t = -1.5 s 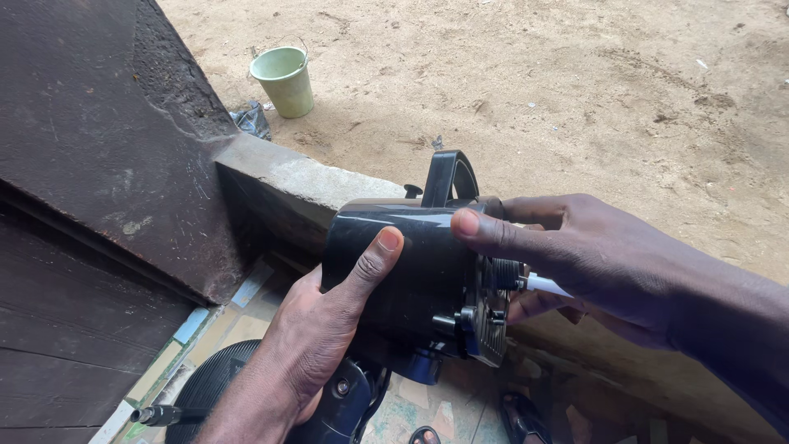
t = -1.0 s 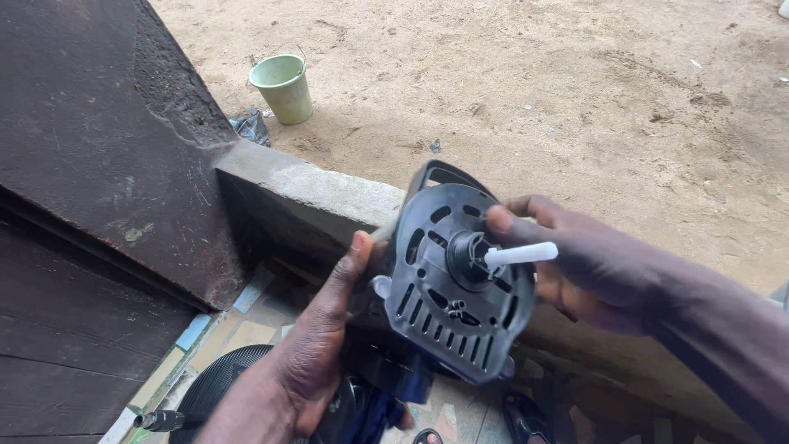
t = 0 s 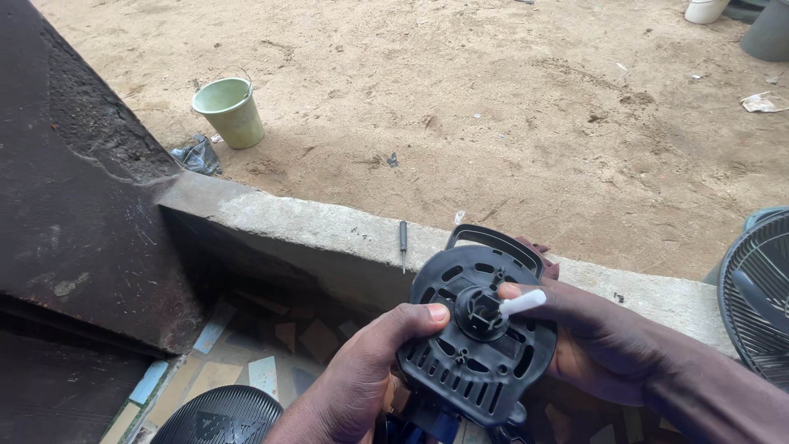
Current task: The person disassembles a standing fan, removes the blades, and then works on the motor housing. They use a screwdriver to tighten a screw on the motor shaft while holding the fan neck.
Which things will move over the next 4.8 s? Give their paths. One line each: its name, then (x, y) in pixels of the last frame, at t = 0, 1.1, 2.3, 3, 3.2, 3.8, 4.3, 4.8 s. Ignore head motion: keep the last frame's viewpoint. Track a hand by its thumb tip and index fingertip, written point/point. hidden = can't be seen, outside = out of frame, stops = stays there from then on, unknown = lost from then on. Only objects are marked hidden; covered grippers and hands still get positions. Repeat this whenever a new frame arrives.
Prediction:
black fan motor housing with neck: (475, 333) (480, 263) (487, 264) (500, 259) (499, 260) (489, 264) (482, 262) (484, 270)
left hand: (435, 313)/(469, 331) (442, 222)/(440, 266) (478, 309)/(459, 355) (475, 269)/(458, 366) (477, 272)/(463, 369) (471, 264)/(473, 355) (467, 276)/(455, 368) (367, 250)/(446, 365)
right hand: (514, 289)/(473, 285) (533, 240)/(481, 243) (512, 272)/(464, 274) (530, 266)/(478, 255) (527, 267)/(477, 262) (524, 233)/(473, 260) (501, 240)/(468, 264) (517, 280)/(469, 279)

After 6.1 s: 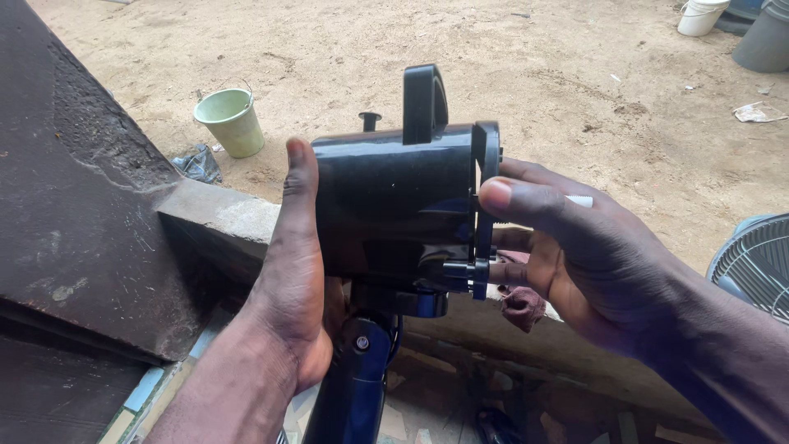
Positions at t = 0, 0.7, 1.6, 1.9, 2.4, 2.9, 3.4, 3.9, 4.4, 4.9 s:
black fan motor housing with neck: (401, 210) (410, 180) (418, 195) (416, 191) (431, 215) (456, 217) (481, 233) (487, 246) (444, 256) (482, 283)
left hand: (292, 158)/(430, 186) (298, 135)/(321, 155) (316, 145)/(355, 174) (321, 142)/(365, 173) (337, 158)/(371, 210) (367, 136)/(360, 211) (423, 130)/(383, 228) (444, 148)/(391, 240) (385, 169)/(418, 255) (401, 191)/(419, 213)
right hand: (501, 198)/(462, 174) (523, 187)/(497, 112) (512, 201)/(514, 125) (522, 194)/(502, 144) (526, 192)/(520, 159) (576, 205)/(529, 183) (600, 239)/(536, 228) (586, 252)/(528, 245) (561, 199)/(500, 239) (593, 238)/(525, 248)

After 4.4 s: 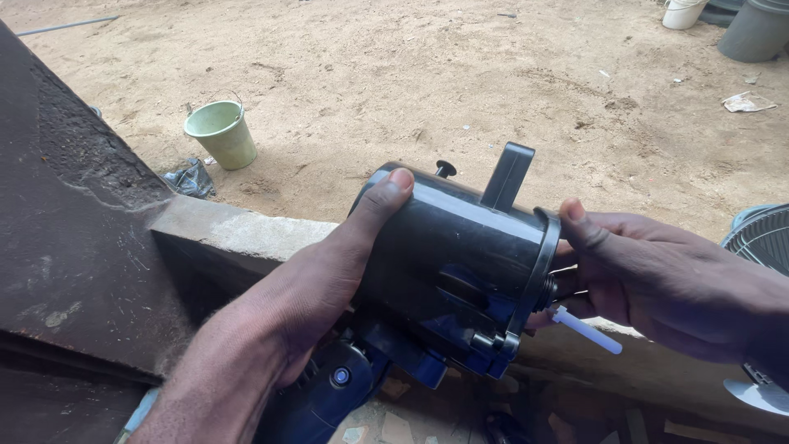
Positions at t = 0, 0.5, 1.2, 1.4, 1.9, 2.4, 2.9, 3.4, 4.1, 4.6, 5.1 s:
black fan motor housing with neck: (454, 271) (494, 297) (496, 287) (514, 243) (471, 48) (532, 49) (506, 94) (492, 156) (487, 185) (495, 185) (487, 183)
left hand: (391, 188)/(426, 270) (411, 212)/(424, 227) (417, 236)/(426, 265) (442, 206)/(425, 232) (392, 20)/(414, 21) (490, 29)/(477, 41) (504, 107)/(458, 114) (512, 196)/(452, 172) (487, 133)/(483, 156) (482, 161)/(486, 158) (480, 188)/(469, 178)
right hand: (569, 209)/(508, 250) (604, 246)/(534, 258) (577, 196)/(580, 264) (583, 150)/(602, 230) (569, 40)/(597, 68) (614, 19)/(595, 14) (564, 85)/(555, 53) (550, 142)/(535, 115) (520, 146)/(510, 148) (515, 164)/(520, 165) (496, 180)/(505, 186)

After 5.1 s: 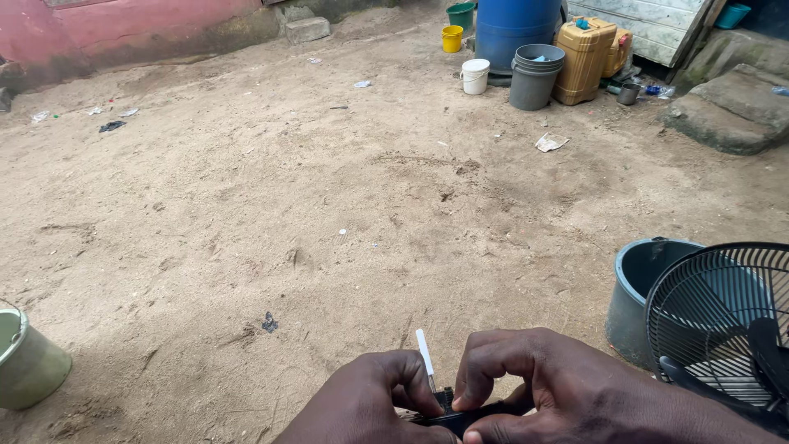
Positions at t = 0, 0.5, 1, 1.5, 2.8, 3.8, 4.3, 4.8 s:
black fan motor housing with neck: (456, 427) (460, 420) outside (454, 429) outside outside outside (532, 391)
left hand: (450, 437)/(425, 417) (428, 343)/(418, 391) (425, 400)/(435, 409) (416, 357)/(458, 389) (437, 377)/(448, 423) (420, 396)/(459, 443) (424, 368)/(451, 401) (460, 293)/(451, 291)
right hand: (473, 436)/(478, 418) (465, 345)/(479, 384) (470, 327)/(446, 410) (464, 331)/(436, 413) (460, 365)/(443, 414) (454, 373)/(434, 406) (479, 353)/(465, 387) (510, 265)/(476, 304)

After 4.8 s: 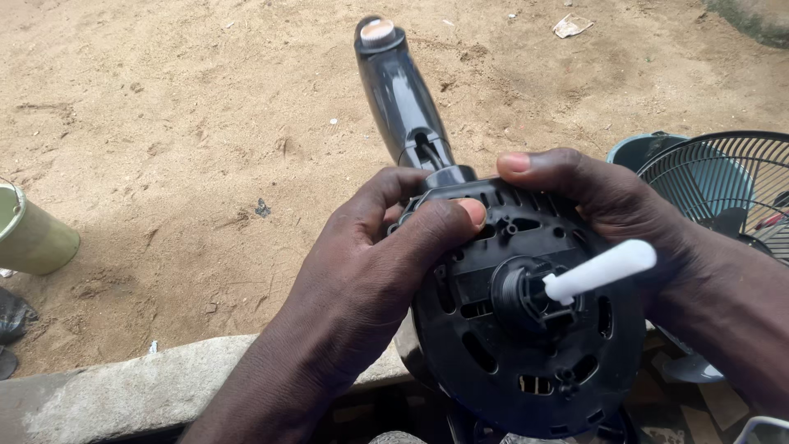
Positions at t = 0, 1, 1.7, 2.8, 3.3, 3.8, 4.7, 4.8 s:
black fan motor housing with neck: (524, 308) (535, 351) (541, 347) (569, 360) (527, 367) (516, 360) (546, 345) (547, 343)
left hand: (454, 197)/(444, 197) (504, 300)/(460, 254) (512, 311)/(475, 267) (554, 289)/(503, 248) (475, 278)/(458, 275) (464, 258)/(460, 274) (515, 267)/(483, 240) (519, 269)/(483, 238)
right hand: (519, 167)/(472, 213) (552, 189)/(473, 288) (554, 251)/(533, 250) (629, 244)/(509, 279) (568, 248)/(520, 279) (516, 274)/(473, 313) (547, 235)/(494, 272) (546, 231)/(490, 267)

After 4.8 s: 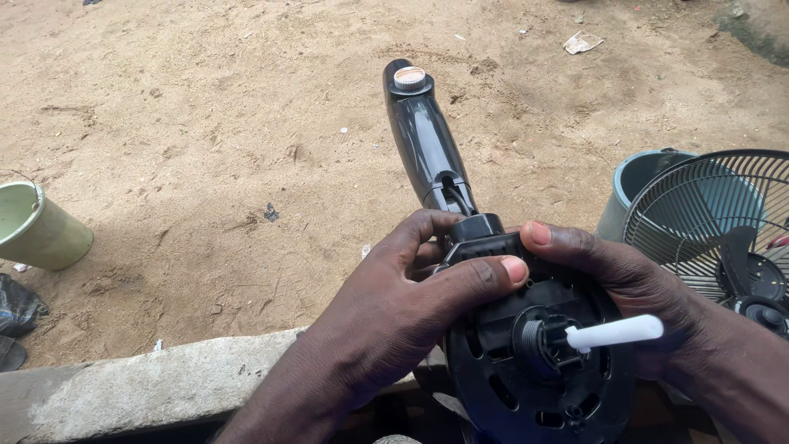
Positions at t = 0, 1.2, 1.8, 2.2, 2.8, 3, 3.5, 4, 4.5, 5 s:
black fan motor housing with neck: (536, 339) (548, 355) outside outside outside outside outside outside outside outside
small dark-handled screwdriver: (282, 357) (282, 357) (282, 357) (282, 357) (282, 357) (282, 357) (282, 357) (282, 357) (266, 356) hidden
left hand: (507, 263)/(479, 240) (512, 274)/(494, 274) (479, 419)/(533, 411) outside unknown
right hand: (537, 233)/(486, 268) (537, 267)/(494, 303) (539, 365)/(506, 387) outside outside unknown

